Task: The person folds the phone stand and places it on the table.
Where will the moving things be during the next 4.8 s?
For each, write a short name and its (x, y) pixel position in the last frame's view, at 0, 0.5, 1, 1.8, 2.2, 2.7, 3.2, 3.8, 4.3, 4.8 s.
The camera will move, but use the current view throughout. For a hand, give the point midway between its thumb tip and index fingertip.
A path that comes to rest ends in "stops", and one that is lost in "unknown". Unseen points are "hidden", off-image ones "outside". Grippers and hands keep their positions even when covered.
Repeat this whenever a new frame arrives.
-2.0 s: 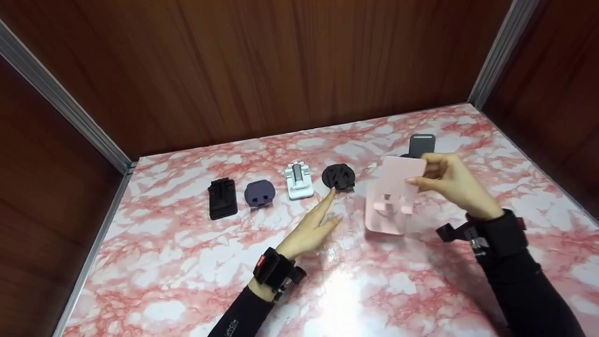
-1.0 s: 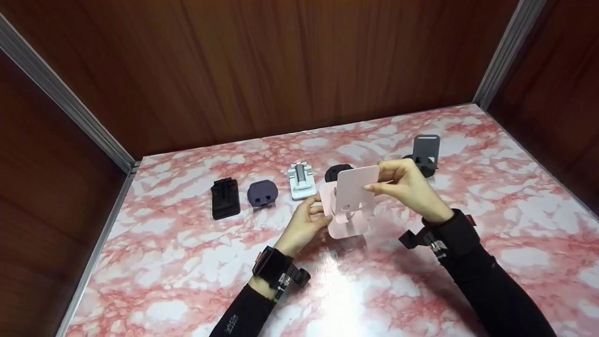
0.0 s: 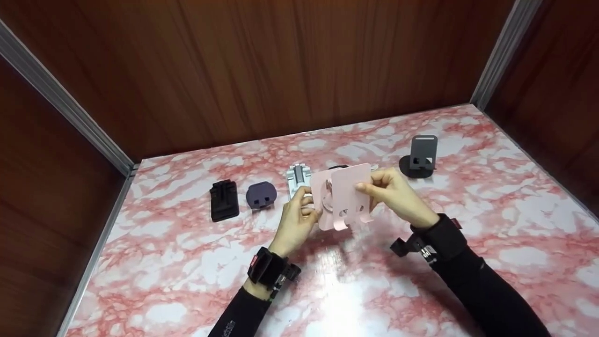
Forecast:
left hand: (326, 201) (323, 196) (322, 194) (324, 195) (320, 195) (320, 196) (322, 189) (329, 194) stops
right hand: (361, 187) (357, 193) (354, 198) (354, 197) (359, 183) (354, 191) (353, 193) (352, 196) stops

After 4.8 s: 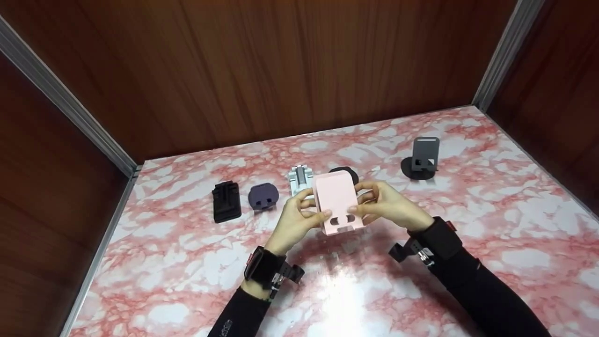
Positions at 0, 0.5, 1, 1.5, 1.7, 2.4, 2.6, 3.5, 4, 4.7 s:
pink phone stand: (338, 201) (338, 201) (351, 185) (375, 171) stops
left hand: (331, 199) (331, 198) (319, 183) (297, 189) (290, 193) (283, 200) (284, 199) (283, 200) (287, 202) (304, 212)
right hand: (353, 201) (353, 200) (367, 184) (388, 167) (395, 163) (393, 161) (393, 162) (386, 152) (387, 157) (422, 145)

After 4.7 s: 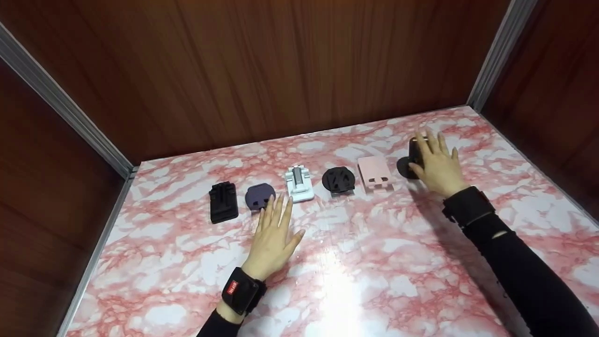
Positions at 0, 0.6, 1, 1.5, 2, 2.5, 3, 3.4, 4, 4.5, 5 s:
gray phone stand with round base: (415, 158) (415, 158) (417, 158) (422, 154) (402, 150) (370, 163) (343, 185) (323, 200) (311, 210) stops
left hand: (301, 211) (304, 214) (310, 220) unknown
right hand: (417, 144) (434, 144) (432, 149) (434, 146) (415, 141) (384, 155) (356, 178) (341, 193) (329, 207) (332, 209) (333, 211)

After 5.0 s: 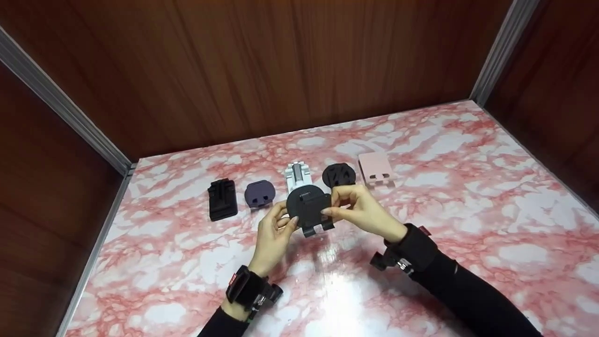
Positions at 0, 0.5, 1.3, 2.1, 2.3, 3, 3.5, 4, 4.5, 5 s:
gray phone stand with round base: (310, 209) (312, 209) (317, 212) (321, 223) (322, 222) (313, 211) (314, 209) (312, 215) stops
right hand: (334, 210) (337, 209) (342, 210) (339, 222) (340, 221) (329, 201) (329, 202) (326, 204) (325, 208) (326, 213)

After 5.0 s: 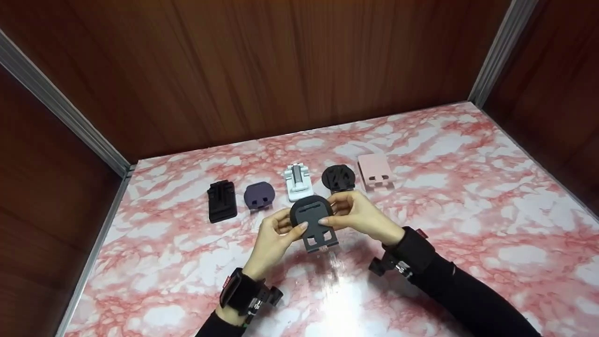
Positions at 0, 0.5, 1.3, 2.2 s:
gray phone stand with round base: (313, 221) (313, 222) (328, 201) (402, 161)
left hand: (311, 215) (311, 216) (293, 197) (254, 204)
right hand: (325, 214) (325, 216) (340, 195) (416, 150)

